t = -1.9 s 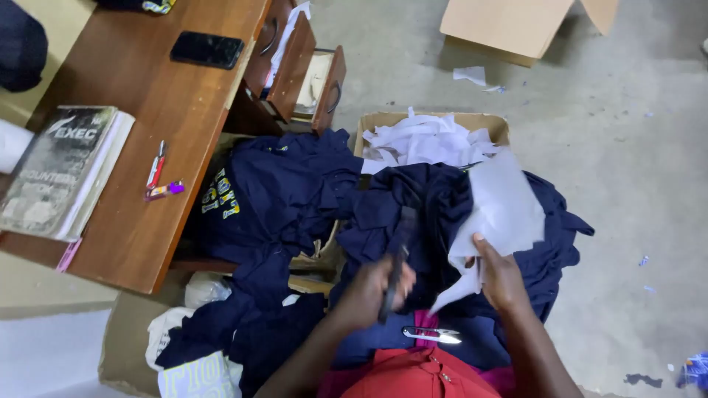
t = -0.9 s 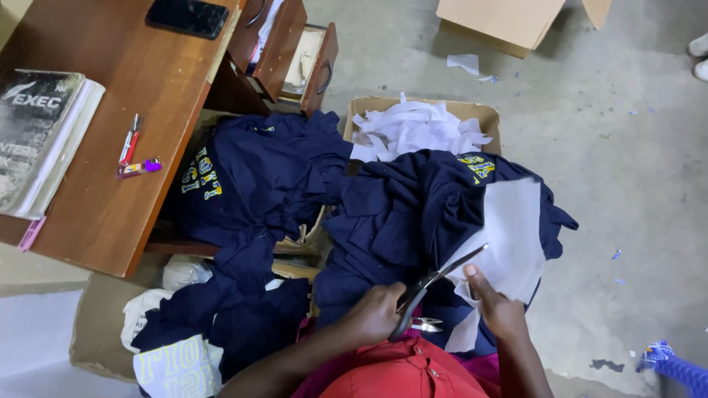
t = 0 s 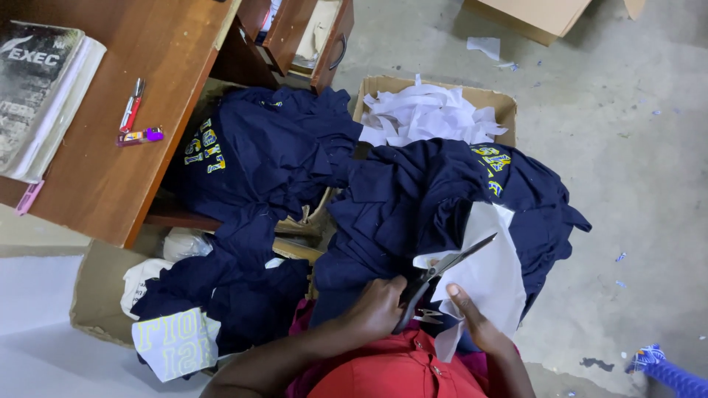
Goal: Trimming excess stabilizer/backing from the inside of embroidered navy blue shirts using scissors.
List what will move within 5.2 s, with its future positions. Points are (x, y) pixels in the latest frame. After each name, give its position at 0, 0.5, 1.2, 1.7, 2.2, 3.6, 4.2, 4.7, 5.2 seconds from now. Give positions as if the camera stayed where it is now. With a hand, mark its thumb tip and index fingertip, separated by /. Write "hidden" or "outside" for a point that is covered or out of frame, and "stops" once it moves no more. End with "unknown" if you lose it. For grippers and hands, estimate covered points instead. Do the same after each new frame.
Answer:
large black-handled scissors: (434, 273) (429, 273) (405, 213) (186, 241) hidden (302, 225) (299, 166) (286, 154) (442, 178)
white stabilizer offcut: (487, 271) (452, 266) (488, 289) (606, 258) (487, 91) (506, 127) stops
navy shirt with white backing patch: (451, 232) (450, 233) (450, 229) (282, 258) (323, 252) stops
navy ISK LIONS shirt: (494, 169) (494, 169) (494, 169) (494, 169) (494, 169) (472, 177) (481, 196) (499, 204) (497, 206)
left hand: (408, 307)/(402, 304) (413, 319)/(421, 317) (420, 245)/(404, 215) (213, 274)/(203, 235) unknown
right hand: (459, 294)/(454, 286) (427, 289)/(419, 268) (448, 292)/(435, 288) (544, 268)/(532, 265) (462, 113)/(467, 121) (470, 244)/(477, 235) (440, 280)/(448, 271) (451, 289)/(451, 280) (451, 287)/(451, 282)

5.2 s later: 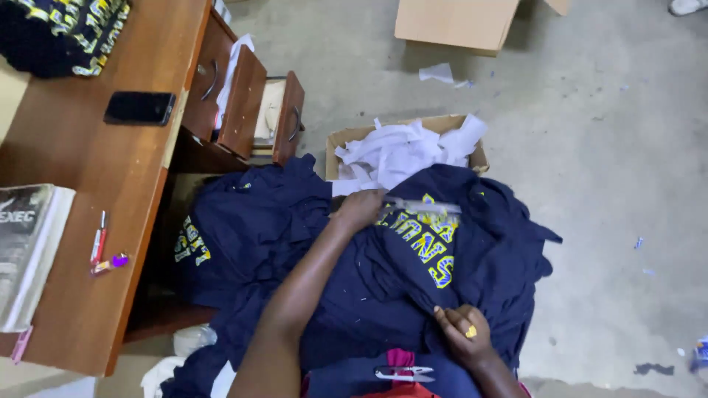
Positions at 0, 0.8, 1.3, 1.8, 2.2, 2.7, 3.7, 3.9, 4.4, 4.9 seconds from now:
large black-handled scissors: (400, 206) (369, 206) (384, 276) (306, 207) (306, 169) (382, 216) (394, 369) (417, 360) (388, 375) (388, 375)
small metal thread snips: (404, 374) (404, 374) (404, 374) (404, 374) (404, 374) (404, 374) (404, 374) (420, 350) (390, 307) (393, 302)
navy ISK LIONS shirt: (426, 238) (436, 225) (443, 227) (437, 240) (440, 241) (417, 233) (410, 223) (425, 220) (424, 217) (442, 293)
left hand: (378, 199)/(379, 191) (371, 220)/(369, 211) (343, 282)/(347, 275) (341, 241)/(335, 229) (359, 198)/(356, 184) (355, 226)/(358, 216) (386, 356)/(389, 347) (409, 354)/(412, 346) (393, 313)/(407, 300) (407, 305)/(401, 284)
right hand: (438, 314)/(436, 310) (527, 274)/(534, 265) (474, 278)/(479, 259) (411, 312)/(400, 291) (408, 328)/(398, 294) (405, 317)/(392, 300) (453, 214)/(450, 201) (463, 187)/(479, 175) (468, 180)/(464, 184) (465, 314)/(458, 297)

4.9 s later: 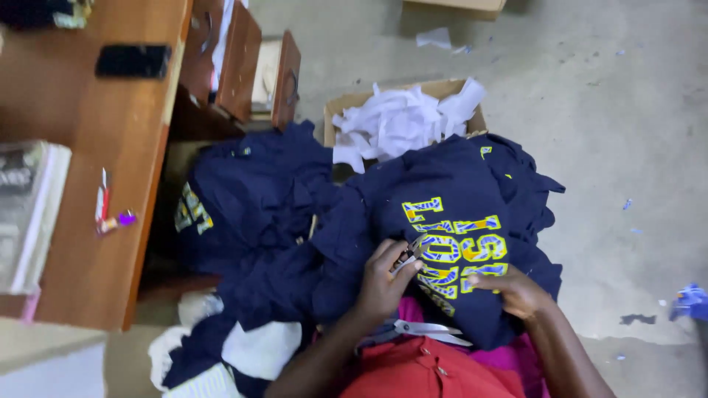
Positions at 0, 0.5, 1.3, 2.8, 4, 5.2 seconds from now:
small metal thread snips: (409, 256) (437, 283) (436, 278) (441, 283) (428, 266) (432, 256)
navy ISK LIONS shirt: (456, 252) (471, 242) (473, 244) (470, 248) (454, 253) (453, 257)
left hand: (420, 262)/(415, 243) (430, 293)/(432, 269) (437, 289)/(438, 267) (438, 293)/(440, 271) (423, 282)/(429, 254) (426, 271)/(430, 244)
right hand: (471, 277)/(465, 262) (504, 259)/(481, 242) (508, 261)/(488, 246) (493, 278)/(482, 260) (471, 310)/(466, 274) (466, 313)/(459, 281)

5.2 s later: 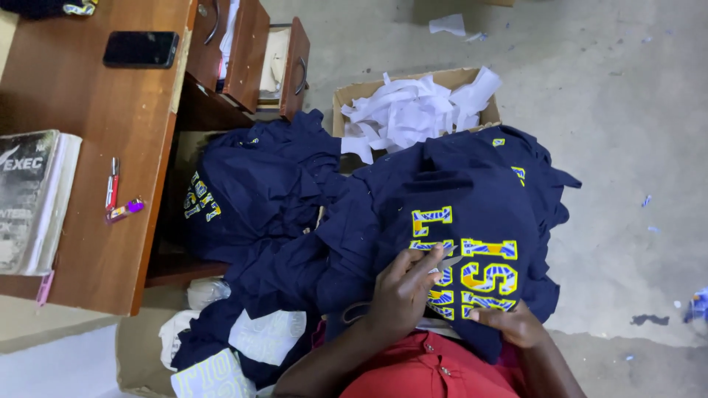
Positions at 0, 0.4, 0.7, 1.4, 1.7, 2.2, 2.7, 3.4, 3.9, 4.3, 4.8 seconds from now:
small metal thread snips: (445, 263) (455, 258) (454, 261) (456, 262) (457, 263) (458, 285) (476, 280) (480, 280) (457, 278) (470, 294) (452, 352)
navy ISK LIONS shirt: (462, 260) (465, 263) (465, 272) (465, 277) (466, 278) (462, 256) (462, 257) (461, 256) (461, 254) (449, 249) (453, 258)
left hand: (435, 275)/(440, 248) (443, 271)/(454, 247) (436, 270)/(453, 251) (439, 274)/(453, 253) (438, 273)/(457, 256) (444, 296)/(456, 268) (463, 295)/(470, 268) (464, 294)/(475, 271) (456, 283)/(463, 255) (460, 299)/(472, 272) (471, 361)/(497, 364)
right hand: (474, 317)/(468, 285) (474, 315)/(469, 291) (475, 326)/(471, 290) (480, 334)/(474, 293) (481, 334)/(476, 292) (508, 285)/(494, 270) (501, 280)/(496, 262) (496, 285)/(491, 269) (510, 282)/(494, 268) (506, 266)/(504, 266) (496, 275)/(474, 273)

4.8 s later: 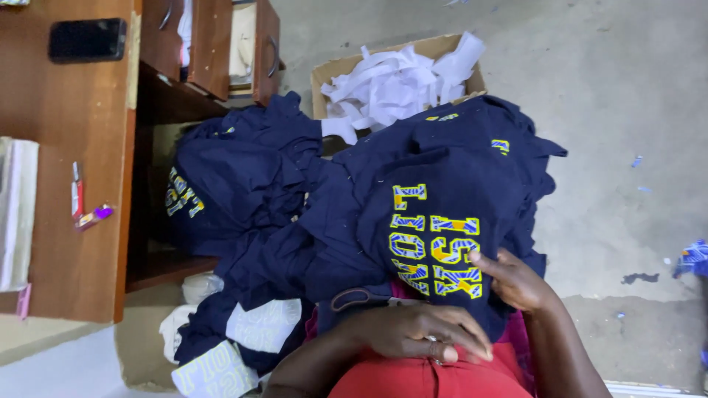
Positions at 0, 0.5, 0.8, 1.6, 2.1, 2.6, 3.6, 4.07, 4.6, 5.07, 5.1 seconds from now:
small metal thread snips: (434, 341) (430, 277) (448, 275) (450, 272) (432, 267) (434, 267) (393, 258) (393, 259) (408, 262) (424, 258) (424, 259)
navy ISK LIONS shirt: (434, 241) (455, 219) (458, 219) (453, 223) (466, 228) (469, 231) (474, 236) (478, 248) (485, 236) stops
left hand: (453, 349)/(480, 348) (433, 282)/(428, 237) (435, 285)/(443, 258) (437, 282)/(446, 261) (425, 272)/(428, 245) (424, 272)/(435, 248) (412, 258)/(400, 220) (415, 260)/(403, 268) (404, 264)/(404, 235) (420, 266)/(422, 246) (420, 266)/(422, 246)
right hand: (477, 254)/(456, 254) (514, 224)/(497, 230) (520, 216)/(494, 218) (497, 240)/(473, 224) (498, 253)/(485, 228) (497, 267)/(491, 239) (506, 265)/(497, 234) (502, 292)/(471, 248) (493, 256)/(477, 234) (488, 260)/(472, 245) (488, 260)/(471, 245)

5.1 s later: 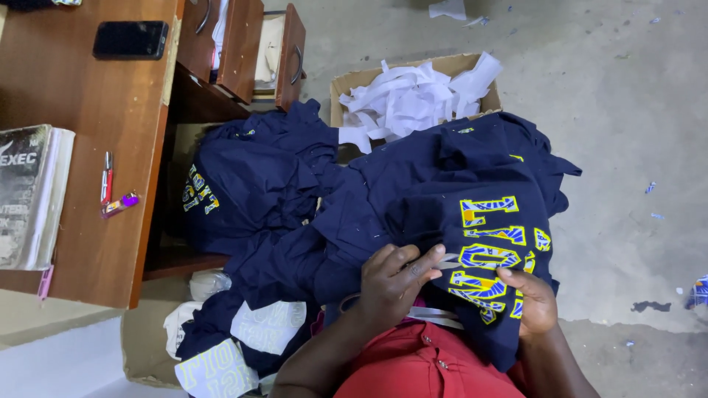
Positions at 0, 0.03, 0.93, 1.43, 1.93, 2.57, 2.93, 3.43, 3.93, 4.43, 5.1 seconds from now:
small metal thread snips: (442, 262) (442, 263) (442, 261) (445, 263) (451, 265) (439, 267) (447, 354) (447, 335) (426, 174) (373, 207) (404, 254)
navy ISK LIONS shirt: (500, 254) (500, 254) (500, 253) (502, 254) (499, 257) (496, 252) (472, 249) (470, 233) (471, 242) (468, 247) (446, 194)
left hand: (437, 270)/(441, 249) (437, 270)/(442, 250) (435, 270)/(440, 250) (435, 270)/(442, 251) (440, 270)/(447, 252) (439, 279)/(442, 252) (442, 325)/(464, 331) (438, 330)/(460, 333) (421, 200)/(427, 183) (385, 217)/(383, 205) (415, 267)/(404, 223)
right hand: (504, 273)/(488, 257) (504, 273)/(487, 257) (505, 273)/(491, 255) (505, 274)/(491, 256) (503, 276)/(487, 259) (502, 270)/(486, 257) (504, 243)/(482, 245) (492, 241)/(489, 241) (491, 259)/(488, 265) (489, 255)/(490, 266) (428, 266)/(425, 246)

